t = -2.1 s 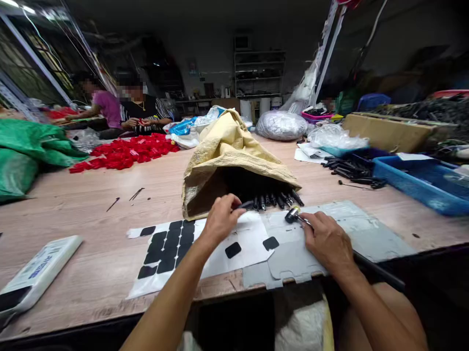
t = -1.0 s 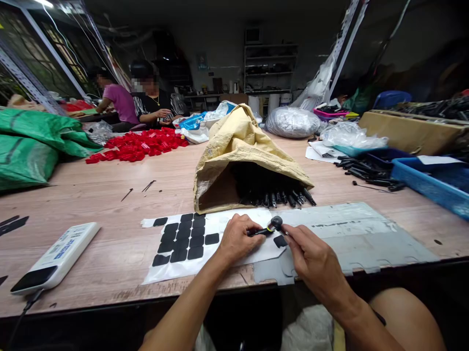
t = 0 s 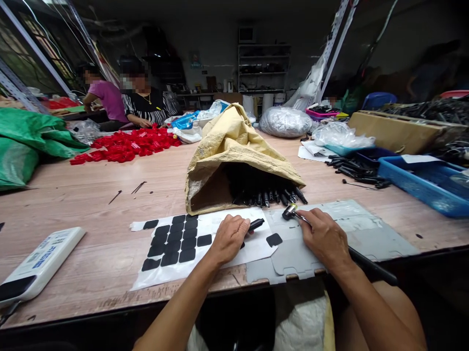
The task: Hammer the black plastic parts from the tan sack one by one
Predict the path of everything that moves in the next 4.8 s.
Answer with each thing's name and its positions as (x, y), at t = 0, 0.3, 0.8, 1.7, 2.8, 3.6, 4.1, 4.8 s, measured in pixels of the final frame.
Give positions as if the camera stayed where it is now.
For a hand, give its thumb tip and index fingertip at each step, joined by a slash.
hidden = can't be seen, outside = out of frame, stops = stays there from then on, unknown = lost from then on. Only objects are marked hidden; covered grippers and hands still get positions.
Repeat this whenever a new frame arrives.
small mallet with black handle: (303, 218) (303, 218) (302, 219) (302, 218) (301, 217) (273, 227) (304, 216) (311, 217)
black plastic part: hidden hidden hidden (238, 195) (251, 232) (252, 231) (252, 231) (266, 338)
left hand: (249, 219)/(252, 237) (256, 229)/(254, 246) (253, 342)/(255, 339) (241, 195)/(239, 194) (253, 238)/(254, 232) (252, 237)/(254, 234) (252, 235)/(254, 231) (261, 345)/(265, 340)
right hand: (304, 220)/(298, 213) (303, 220)/(298, 213) (304, 220)/(298, 213) (304, 220)/(298, 214) (305, 219)/(299, 211) (276, 234)/(265, 224) (308, 217)/(301, 211) (312, 218)/(306, 211)

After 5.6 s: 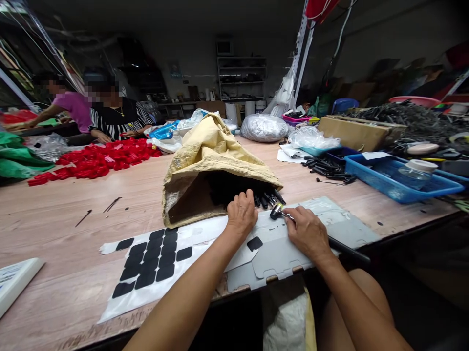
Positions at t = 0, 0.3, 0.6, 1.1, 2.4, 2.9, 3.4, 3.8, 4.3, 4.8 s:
small mallet with black handle: (289, 216) (290, 217) (288, 216) (285, 212) (285, 219) (284, 219) (286, 220) (286, 220) (286, 220) (267, 228)
black plastic part: hidden (245, 214) (233, 237) (236, 238) (233, 229) hidden hidden hidden hidden hidden
left hand: (252, 208)/(251, 198) (242, 220)/(245, 211) (233, 244)/(234, 233) (235, 242)/(238, 237) (228, 226)/(234, 241) (252, 277)/(255, 290) unknown
right hand: (289, 217)/(284, 212) (289, 218)/(285, 212) (289, 218)/(284, 212) (285, 215)/(280, 208) (287, 220)/(280, 216) (287, 221)/(280, 215) (287, 221)/(280, 216) (287, 221)/(280, 216) (287, 221)/(281, 216) (271, 231)/(261, 221)

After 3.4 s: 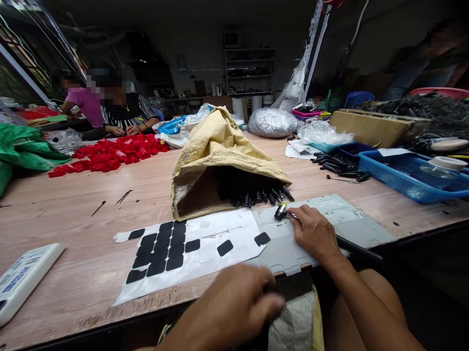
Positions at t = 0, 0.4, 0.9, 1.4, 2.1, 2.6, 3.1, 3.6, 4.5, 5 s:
small mallet with black handle: (294, 216) (294, 216) (294, 216) (275, 224) (251, 237) (287, 220) stops
black plastic part: hidden hidden (241, 232) (241, 233) (235, 233) (243, 230) (262, 271) hidden hidden hidden
right hand: (295, 218)/(288, 212) (295, 217)/(288, 212) (295, 217)/(288, 212) (280, 227)/(269, 216) (259, 237)/(247, 228) (289, 221)/(281, 215) stops

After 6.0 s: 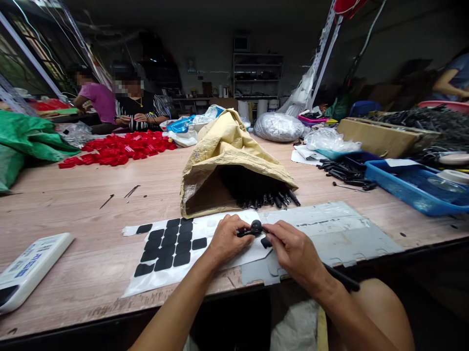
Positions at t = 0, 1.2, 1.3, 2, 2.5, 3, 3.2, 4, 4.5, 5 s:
small mallet with black handle: (268, 234) (306, 226) (306, 226) (306, 226) (305, 225) (280, 225) (273, 231) (298, 220) stops
black plastic part: hidden (295, 199) (293, 198) (258, 230) (246, 230) (248, 234) (245, 235) (252, 230) (272, 267) hidden
left hand: (252, 236)/(253, 234) (239, 350)/(250, 324) outside/(264, 338) (265, 224)/(255, 228) (245, 233)/(247, 227) (248, 240)/(250, 234) (248, 240)/(250, 234) (247, 228)/(250, 235) (262, 264)/(268, 269) unknown
right hand: (272, 233)/(262, 227) (300, 213)/(298, 211) (298, 204)/(298, 201) (259, 242)/(260, 251) (307, 226)/(309, 226) (285, 232)/(275, 219) (281, 234)/(268, 223) (301, 221)/(297, 218) stops

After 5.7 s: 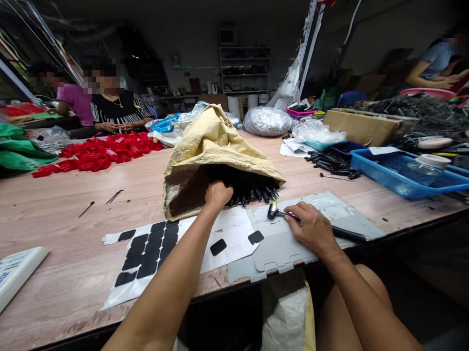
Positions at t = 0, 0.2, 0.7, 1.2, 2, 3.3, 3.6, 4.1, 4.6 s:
small mallet with black handle: (287, 214) (286, 214) (286, 214) (265, 223) (271, 215) (289, 212) (291, 213) (290, 212) (285, 210)
left hand: (231, 187)/(228, 190) (235, 192)/(228, 192) (237, 236)/(237, 232) (236, 238)/(238, 234) (235, 238)/(236, 233) (254, 241)/(248, 248) (236, 188)/(228, 193) (235, 234)/(231, 232) (239, 236)/(239, 234)
right hand: (289, 215)/(286, 212) (289, 215)/(286, 212) (288, 215)/(283, 210) (272, 227)/(261, 217) (278, 216)/(271, 211) (292, 214)/(287, 210) (292, 213)/(286, 210) (291, 214)/(286, 210) (288, 212)/(279, 206)

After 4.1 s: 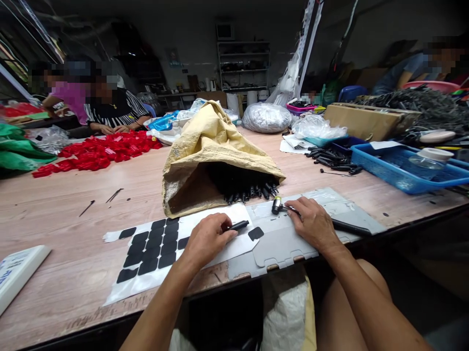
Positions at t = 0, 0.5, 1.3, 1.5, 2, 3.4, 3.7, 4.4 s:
small mallet with black handle: (289, 209) (285, 206) (254, 226) (275, 208) (289, 208) (289, 209) (289, 208) (279, 209)
black plastic part: hidden hidden hidden hidden hidden (231, 197) (240, 212) (237, 224)
left hand: (235, 231)/(231, 229) (239, 233)/(239, 231) (237, 234)/(238, 232) (238, 234)/(238, 230) (235, 222)/(236, 232) (225, 201)/(237, 195) (234, 214)/(238, 213) (238, 230)/(238, 224)
right hand: (291, 211)/(286, 206) (287, 209)/(278, 202) (260, 226)/(249, 220) (279, 210)/(272, 205) (289, 209)/(283, 205) (288, 208)/(284, 206) (288, 208)/(284, 206) (282, 210)/(272, 201)

